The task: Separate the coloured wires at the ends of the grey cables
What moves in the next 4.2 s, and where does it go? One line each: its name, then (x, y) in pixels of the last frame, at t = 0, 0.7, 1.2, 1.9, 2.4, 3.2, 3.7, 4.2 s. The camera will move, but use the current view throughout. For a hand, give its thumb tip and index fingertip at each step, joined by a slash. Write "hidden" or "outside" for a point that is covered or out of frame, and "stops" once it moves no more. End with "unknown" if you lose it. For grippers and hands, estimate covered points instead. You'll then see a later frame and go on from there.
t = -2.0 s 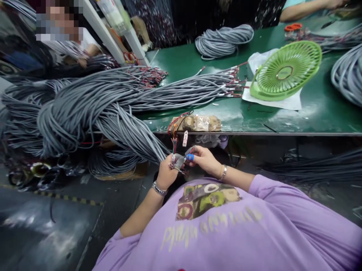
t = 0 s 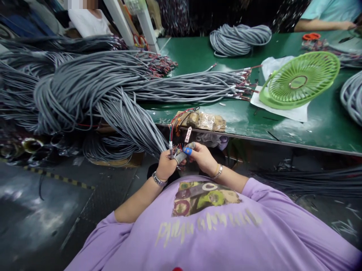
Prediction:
bunch of grey cables with coloured wire ends: (175, 154) (174, 153) (174, 152) (174, 152) (172, 148) (175, 146) (173, 149) (176, 147)
right hand: (184, 149)/(187, 151) (187, 150)/(191, 152) (188, 149)/(189, 150) (197, 138)/(194, 145) (193, 129)/(190, 138) (192, 125)/(186, 134) (191, 127)/(183, 135) (193, 127)/(186, 137)

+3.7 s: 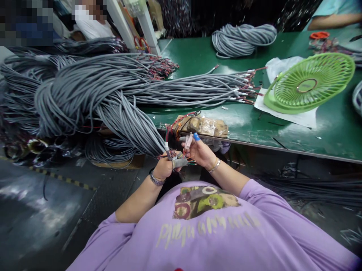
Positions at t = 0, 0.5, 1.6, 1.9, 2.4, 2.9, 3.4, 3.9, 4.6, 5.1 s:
right hand: (192, 133)/(184, 141) (193, 134)/(186, 143) (195, 135)/(189, 143) (192, 131)/(185, 139) (194, 131)/(186, 139) (195, 133)/(188, 141) (193, 129)/(185, 139) (194, 129)/(184, 139) (193, 136)/(192, 144) (191, 130)/(186, 138)

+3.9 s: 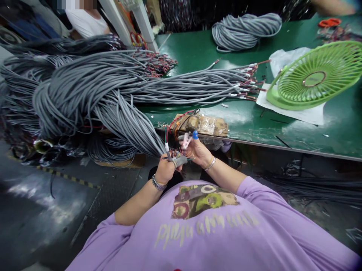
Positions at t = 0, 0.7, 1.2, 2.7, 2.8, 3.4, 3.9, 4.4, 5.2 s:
bunch of grey cables with coloured wire ends: (173, 157) (170, 156) (173, 156) (171, 158) (171, 158) (172, 163) (178, 162) (173, 162) (166, 160)
left hand: (186, 158)/(180, 168) (184, 157)/(179, 166) (185, 156)/(181, 166) (183, 156)/(181, 165) (183, 156)/(181, 165) (183, 160)/(181, 168) (188, 165)/(186, 167) (185, 161)/(185, 165) (176, 156)/(178, 161)
right hand: (193, 128)/(183, 139) (191, 136)/(190, 144) (189, 130)/(184, 137) (190, 130)/(184, 138) (192, 130)/(183, 139) (187, 157)/(185, 156) (182, 160)/(185, 160) stops

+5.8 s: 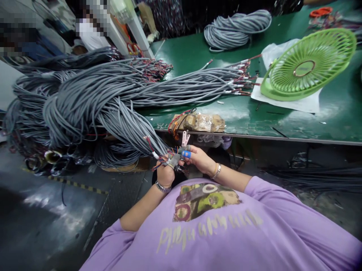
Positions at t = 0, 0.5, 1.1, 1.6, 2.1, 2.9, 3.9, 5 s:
right hand: (182, 154)/(182, 153) (180, 152)/(184, 154) (181, 153)/(185, 154) (181, 151)/(184, 152) (182, 149)/(186, 151) (189, 130)/(182, 140) (189, 134)/(186, 142) (187, 134)/(181, 139)

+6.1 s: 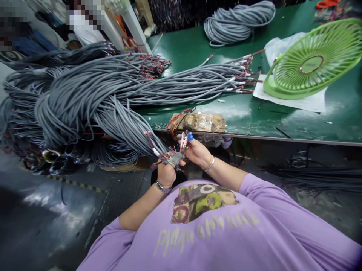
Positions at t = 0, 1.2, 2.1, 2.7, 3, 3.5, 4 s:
bunch of grey cables with coloured wire ends: (169, 157) (168, 161) (170, 159) (169, 163) (172, 163) (175, 167) (171, 163)
left hand: (179, 154)/(180, 160) (180, 156)/(180, 162) (180, 156)/(181, 158) (179, 158)/(179, 162) (182, 160)/(183, 164) (186, 165)/(185, 172) (184, 163)/(184, 170)
right hand: (187, 130)/(181, 139) (187, 134)/(181, 140) (187, 129)/(182, 139) (191, 134)/(182, 148) (185, 155)/(185, 155) (190, 147)/(192, 149) (181, 156)/(183, 156)

